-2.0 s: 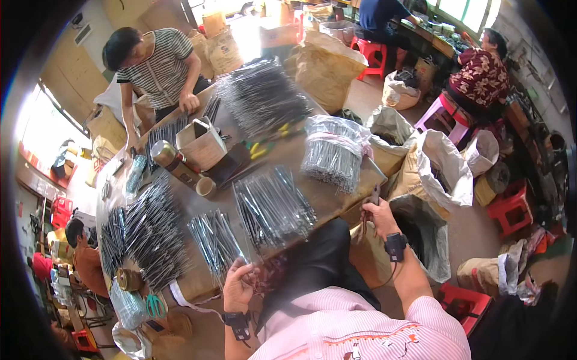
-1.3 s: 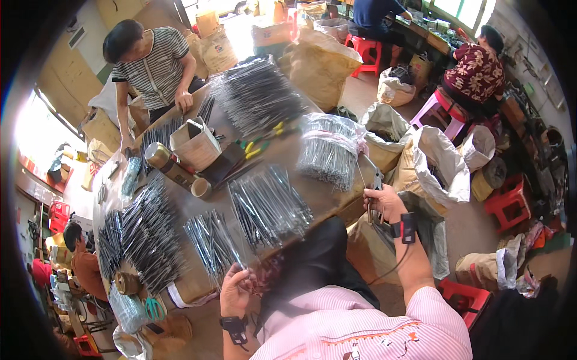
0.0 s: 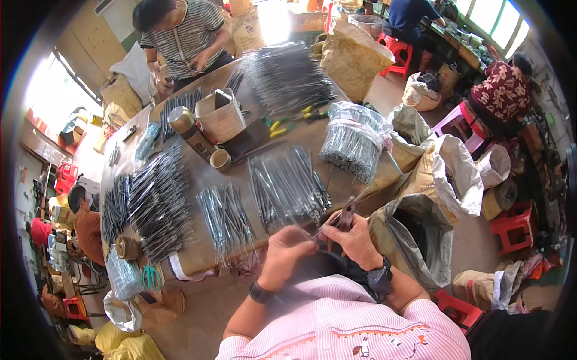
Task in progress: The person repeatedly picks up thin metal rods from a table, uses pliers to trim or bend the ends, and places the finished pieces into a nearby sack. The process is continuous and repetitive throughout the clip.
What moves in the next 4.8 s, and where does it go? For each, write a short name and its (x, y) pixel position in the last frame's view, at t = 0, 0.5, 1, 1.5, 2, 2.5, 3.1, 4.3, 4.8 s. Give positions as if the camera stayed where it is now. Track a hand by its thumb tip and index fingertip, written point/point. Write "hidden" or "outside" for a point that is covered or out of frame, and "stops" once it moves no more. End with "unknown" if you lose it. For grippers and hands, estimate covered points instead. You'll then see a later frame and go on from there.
brown-handled pliers: (346, 216) (346, 209) (347, 212) (341, 214) (341, 217) (348, 209) (344, 214) (340, 237) (341, 233)
flat metal rod: hidden (300, 225) (302, 230) (308, 230) hidden hidden (299, 240) (349, 260) (349, 259)
thin metal wire rod: (341, 212) (325, 228) (324, 232) (330, 221) (329, 225) (330, 229) (329, 234) (334, 213) (334, 212)
left hand: (311, 243)/(307, 238) (314, 256)/(314, 245) (317, 259)/(319, 250) (316, 252)/(319, 244) (319, 241)/(315, 240) (321, 248)/(325, 234) (320, 249)/(327, 235) (317, 238)/(321, 229) (316, 238)/(320, 230)
right hand: (325, 228)/(325, 226) (329, 222)/(329, 219) (330, 223)/(328, 223) (323, 228)/(327, 225) (323, 230)/(325, 225) (334, 216)/(333, 212) (332, 217)/(332, 217) (353, 255)/(343, 231) (355, 250)/(345, 231)

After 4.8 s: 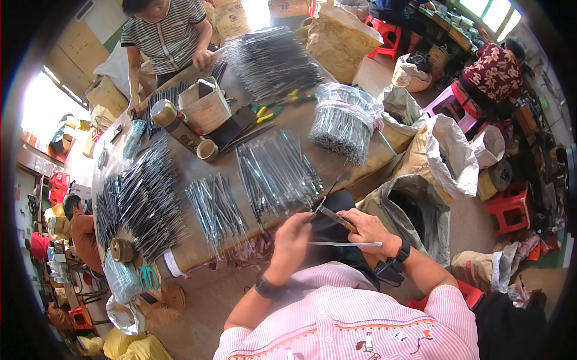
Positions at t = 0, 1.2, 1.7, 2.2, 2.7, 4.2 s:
brown-handled pliers: (335, 218) (336, 218) (323, 210) (339, 205) (343, 205) (377, 180)
thin metal wire rod: (326, 196) (326, 201) (302, 194) hidden hidden hidden
left hand: (309, 225)/(313, 216) (313, 228)/(314, 219) (258, 226)/(260, 220) (228, 225)/(223, 213) (235, 218)/(229, 199) (250, 233)/(249, 229)
right hand: (351, 234)/(339, 215) (349, 230)/(347, 223) (335, 226)/(330, 214) (344, 222)/(338, 215) (348, 222)/(341, 216) (380, 190)/(370, 190)

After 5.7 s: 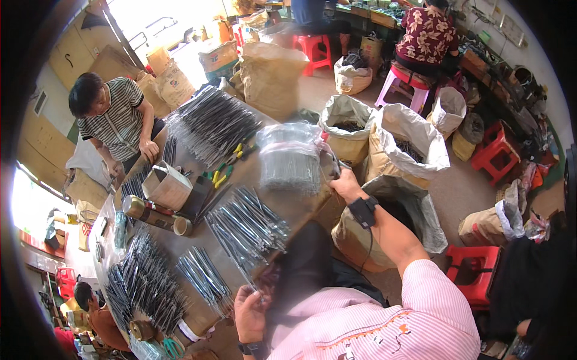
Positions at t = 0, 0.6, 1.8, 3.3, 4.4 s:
brown-handled pliers: (336, 167) (334, 162) (322, 200) (287, 230) (302, 251)
flat metal rod: (240, 267) (247, 275) (264, 264) (257, 264) (313, 269)
thin metal wire rod: hidden (323, 176) (312, 225) (280, 255) (285, 237)
left hand: (257, 294)/(253, 288) (262, 296)/(257, 291) (284, 283)/(281, 278) (262, 269)/(275, 276) (278, 269)/(276, 261)
right hand: (328, 183)/(329, 176) (322, 172)/(324, 170) (314, 217)/(314, 212) (279, 252)/(277, 246) (317, 270)/(298, 255)

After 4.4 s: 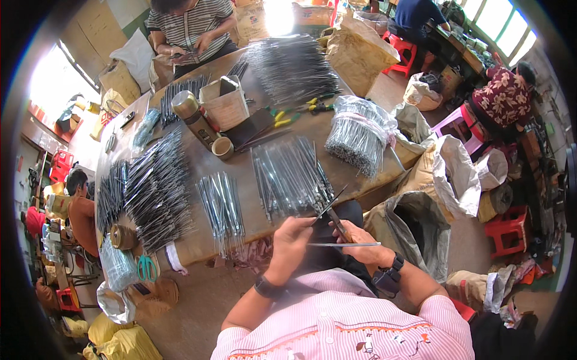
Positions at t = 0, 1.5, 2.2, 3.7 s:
brown-handled pliers: (337, 223) (341, 212) (380, 198) (383, 189)
flat metal rod: hidden hidden (248, 185) (279, 209)
left hand: (310, 230)/(313, 222) (224, 221)/(218, 219) (254, 200)/(247, 195) (283, 235)/(281, 225)
right hand: (342, 248)/(332, 226) (344, 232)/(335, 221) (381, 210)/(371, 207) (371, 193)/(367, 192)

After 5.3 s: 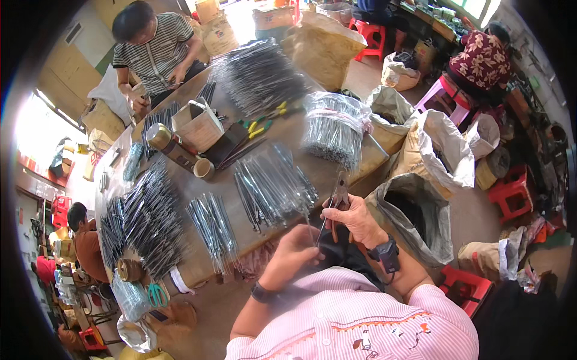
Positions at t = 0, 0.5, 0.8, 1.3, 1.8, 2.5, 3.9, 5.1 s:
brown-handled pliers: (340, 193) (338, 199) (356, 209) (336, 220) (336, 225) (320, 219) (320, 212) (365, 184)
flat metal rod: (307, 220) (317, 263) (322, 266) (341, 269) (344, 266) (283, 214) hidden hidden
thin metal wire rod: (325, 220) (324, 211) (322, 204) (327, 202) (329, 205) (297, 200) hidden hidden
flat metal rod: hidden hidden hidden hidden hidden hidden (243, 198) (258, 212)
left hand: (318, 247)/(321, 237) (315, 232)/(314, 229) (312, 231)/(313, 222) (310, 230)/(313, 219) (313, 229)/(316, 219) (277, 236)/(278, 229) (259, 211)/(250, 207) (269, 244)/(271, 234)
right hand: (327, 212)/(326, 206) (326, 212)/(325, 211) (357, 214)/(343, 210) (348, 243)/(335, 216) (348, 239)/(342, 227) (332, 234)/(322, 218) (329, 234)/(317, 222) (363, 199)/(358, 196)

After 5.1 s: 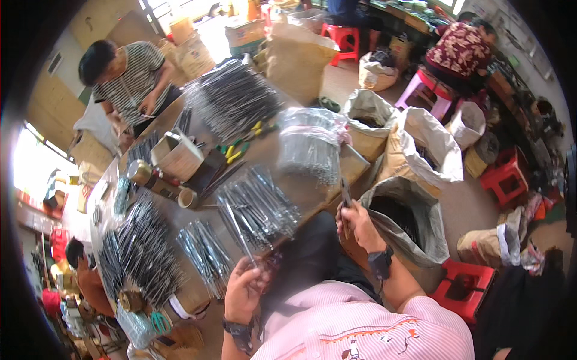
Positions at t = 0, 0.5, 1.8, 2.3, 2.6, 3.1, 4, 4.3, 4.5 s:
brown-handled pliers: (346, 197) (354, 167) (342, 187) (335, 209) (321, 223) (326, 213) (335, 215) (334, 228) (325, 234)
flat metal rod: (242, 238) (254, 245) (269, 241) hidden hidden hidden (310, 287) (320, 287) (325, 290)
thin metal wire rod: hidden (339, 169) (329, 207) (324, 211) (315, 218) (310, 234) (308, 219) (311, 216) (312, 216)
left hand: (256, 268)/(257, 258) (260, 268)/(255, 256) (286, 262)/(280, 256) (298, 250)/(291, 247) (298, 250)/(293, 247) (307, 264)/(306, 254) (300, 247)/(300, 241) stops
right hand: (346, 212)/(341, 209) (340, 173)/(344, 169) (330, 203)/(330, 198) (314, 224)/(317, 218) (304, 237)/(306, 231) (313, 224)/(308, 215) (330, 212)/(320, 219) (340, 254)/(323, 241) (332, 258)/(318, 240)

